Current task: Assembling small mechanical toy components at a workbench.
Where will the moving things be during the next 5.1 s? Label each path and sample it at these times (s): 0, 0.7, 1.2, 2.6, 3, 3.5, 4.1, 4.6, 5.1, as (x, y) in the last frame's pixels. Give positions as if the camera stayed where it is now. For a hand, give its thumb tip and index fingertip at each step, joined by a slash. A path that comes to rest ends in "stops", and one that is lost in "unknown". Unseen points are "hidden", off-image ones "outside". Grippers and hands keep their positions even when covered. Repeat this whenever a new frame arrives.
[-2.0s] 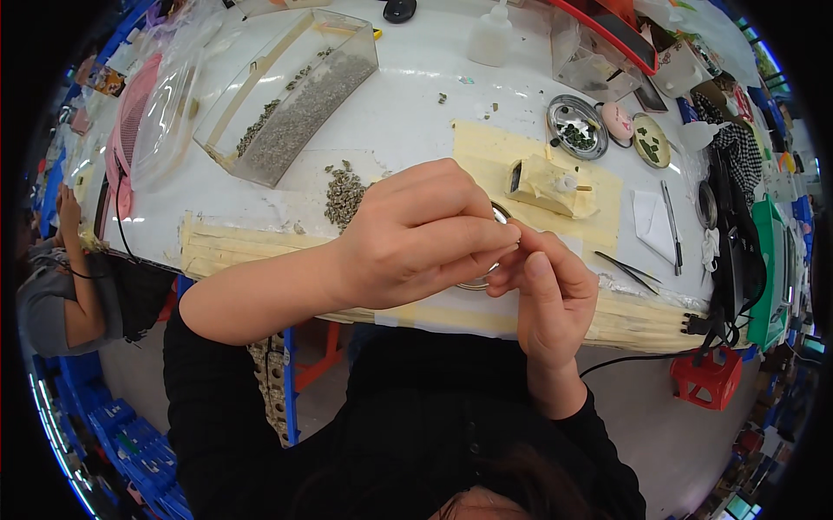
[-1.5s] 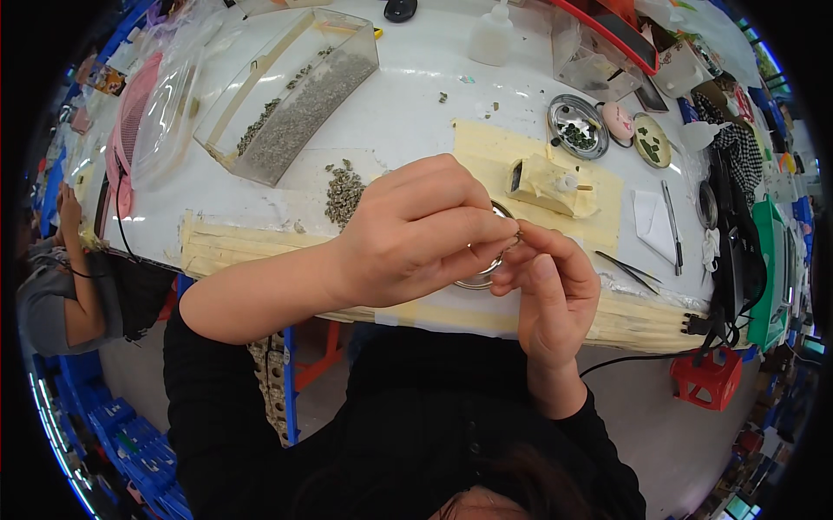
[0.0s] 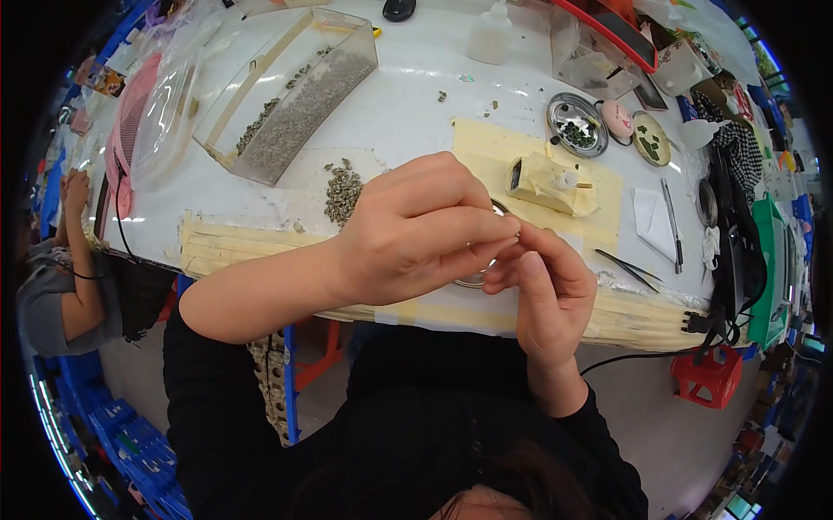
small metal component: (518, 235) (522, 253) (517, 234) (521, 242) (520, 235) (522, 244) (522, 236) (518, 237) (516, 232)
left hand: (487, 237)/(512, 223) (495, 262)/(517, 246) (491, 234)/(510, 222) (493, 247)/(511, 234) (491, 239)/(513, 226) (492, 249)/(513, 235) (489, 239)/(510, 227) (485, 239)/(510, 225) (488, 232)/(507, 220)
right hand: (524, 260)/(510, 218) (527, 258)/(518, 244) (535, 259)/(520, 232) (529, 264)/(525, 246) (534, 256)/(521, 232) (524, 257)/(507, 231) (536, 254)/(531, 231) (531, 253)/(517, 230) (552, 249)/(533, 220)

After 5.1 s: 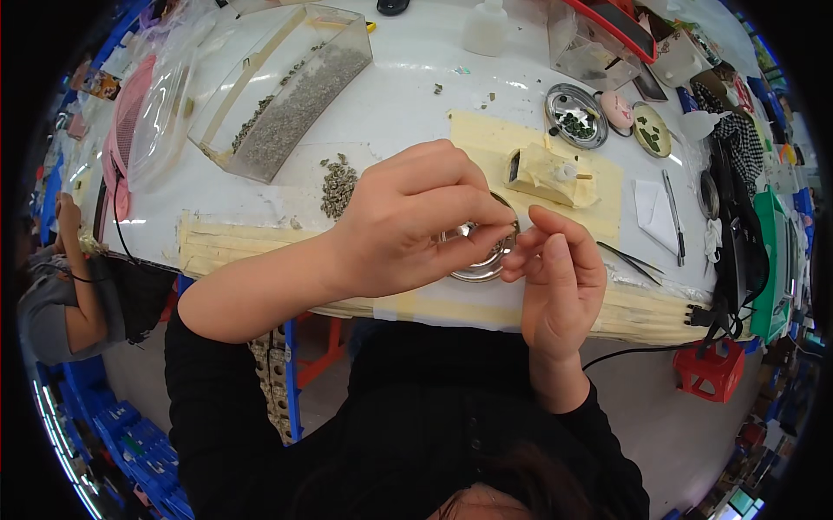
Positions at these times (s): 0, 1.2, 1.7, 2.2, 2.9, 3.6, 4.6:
small metal component: (514, 225) (473, 230) hidden hidden hidden hidden hidden
small metal component: hidden hidden hidden hidden (416, 131) (558, 188) (533, 183)
left hand: (486, 225)/(504, 213) (457, 231)/(470, 222) (365, 158)/(355, 151) (376, 176)/(364, 165) (408, 140)/(408, 137) (542, 174)/(538, 170) (515, 196)/(519, 133)
right hand: (552, 241)/(532, 213) (578, 247)/(565, 227) (576, 246)/(562, 228) unknown

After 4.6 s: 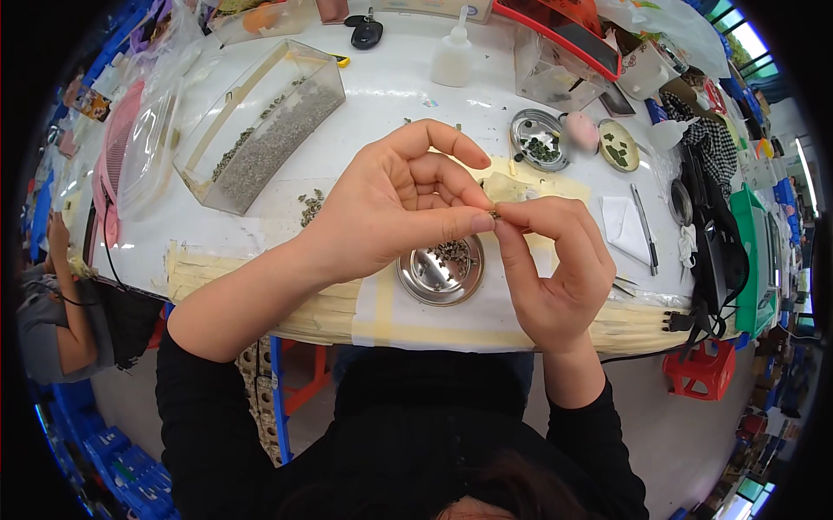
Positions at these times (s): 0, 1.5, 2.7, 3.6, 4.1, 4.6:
left hand: (477, 226)/(481, 166) (467, 220)/(475, 204) (480, 218)/(480, 214) (474, 227)/(477, 216) (463, 207)/(476, 191) (465, 211)/(480, 197)
right hand: (498, 219)/(504, 206) (500, 218)/(504, 199) (490, 222)/(497, 189) (493, 220)/(500, 204) (500, 214)/(502, 193) (541, 210)/(548, 191)

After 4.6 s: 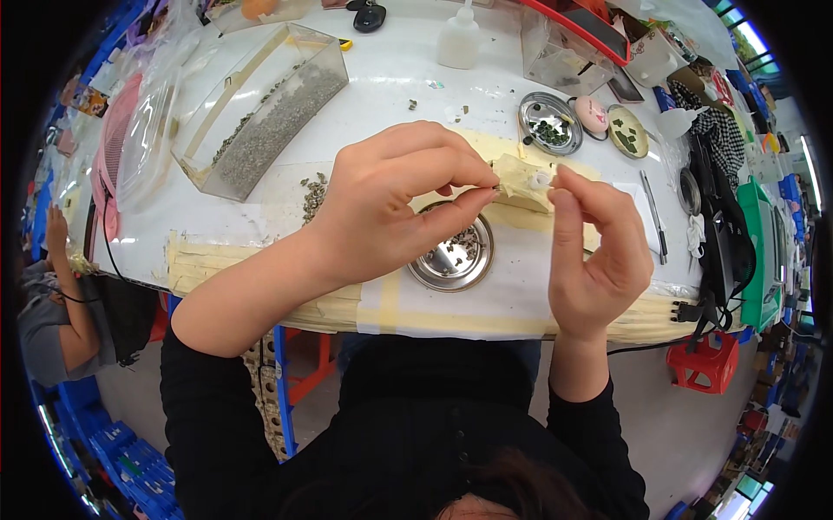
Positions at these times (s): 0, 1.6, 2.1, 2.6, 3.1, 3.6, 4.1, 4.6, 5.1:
small metal component: (498, 188) (504, 208) (504, 208) (504, 209) (502, 205) (509, 218) (507, 217) (506, 221) (499, 208)
thin applicator pin with brown handle: hidden (561, 211) (560, 210) (561, 211) (563, 183) stops
left hand: (474, 193)/(490, 178) (475, 214)/(497, 201) (477, 214)/(497, 201) (477, 214)/(496, 202) (476, 211)/(496, 201) (476, 218)/(502, 206) (475, 217)/(497, 207) (480, 222)/(499, 208) (472, 211)/(486, 199)
right hand: (552, 193)/(561, 173) (563, 207)/(572, 205) (560, 205)/(569, 203) (569, 204)/(573, 204) (575, 180)/(585, 180) (534, 225)/(496, 217) (517, 230)/(509, 218) (515, 222)/(500, 215) (510, 234)/(517, 211)

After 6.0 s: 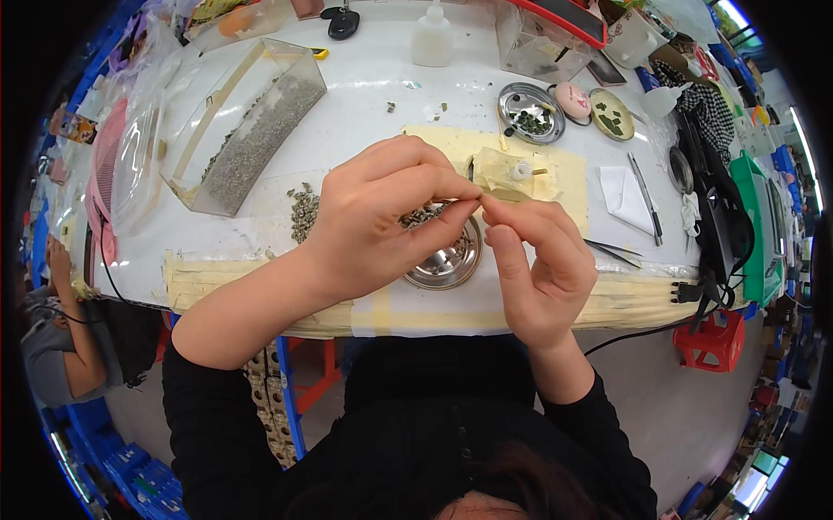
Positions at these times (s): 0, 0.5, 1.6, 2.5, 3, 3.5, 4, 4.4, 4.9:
small metal component: (482, 198) (485, 200) (483, 196) (471, 193) (492, 216) (466, 197) (476, 192) (493, 216) (469, 196)
left hand: (454, 204)/(472, 188) (455, 208)/(477, 194) (454, 201)/(473, 185) (451, 199)/(463, 184) (461, 217)/(478, 206) (450, 202)/(462, 188) (456, 203)/(465, 188) (463, 216)/(481, 205) (451, 200)/(461, 189)
right hand: (490, 230)/(491, 201) (510, 217)/(490, 194) (485, 229)/(488, 193) (475, 230)/(480, 193) (498, 228)/(480, 202) (469, 237)/(473, 197) (478, 228)/(483, 191) (517, 221)/(480, 198) (470, 239)/(472, 199)

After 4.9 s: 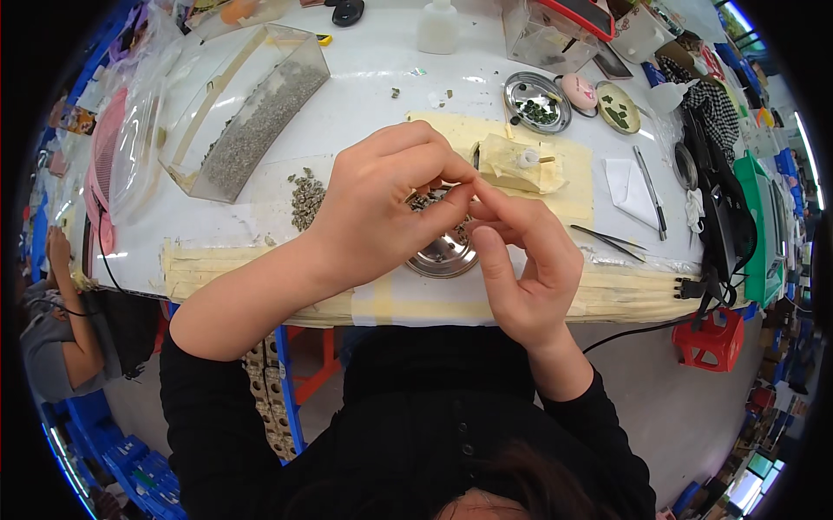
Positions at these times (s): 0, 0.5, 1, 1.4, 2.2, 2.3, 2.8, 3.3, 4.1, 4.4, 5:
small metal component: (474, 183) (494, 193) (484, 185) (464, 188) (498, 204) (497, 204) (466, 183) (498, 238) (499, 203) (495, 189) (500, 190)
left hand: (456, 187)/(466, 175) (465, 196)/(480, 182) (461, 193)/(470, 180) (452, 191)/(465, 180) (471, 205)/(486, 192) (470, 206)/(486, 194) (454, 193)/(462, 182) (484, 240)/(487, 233) (484, 207)/(491, 208) (478, 188)/(487, 193) (479, 202)/(491, 183)
right hand: (474, 227)/(477, 185) (509, 219)/(480, 185) (494, 225)/(493, 181) (468, 224)/(472, 188) (509, 211)/(483, 189) (510, 211)/(486, 191) (463, 223)/(473, 187) (483, 242)/(501, 226) (495, 221)/(505, 202) (488, 224)/(499, 190) (508, 221)/(493, 187)

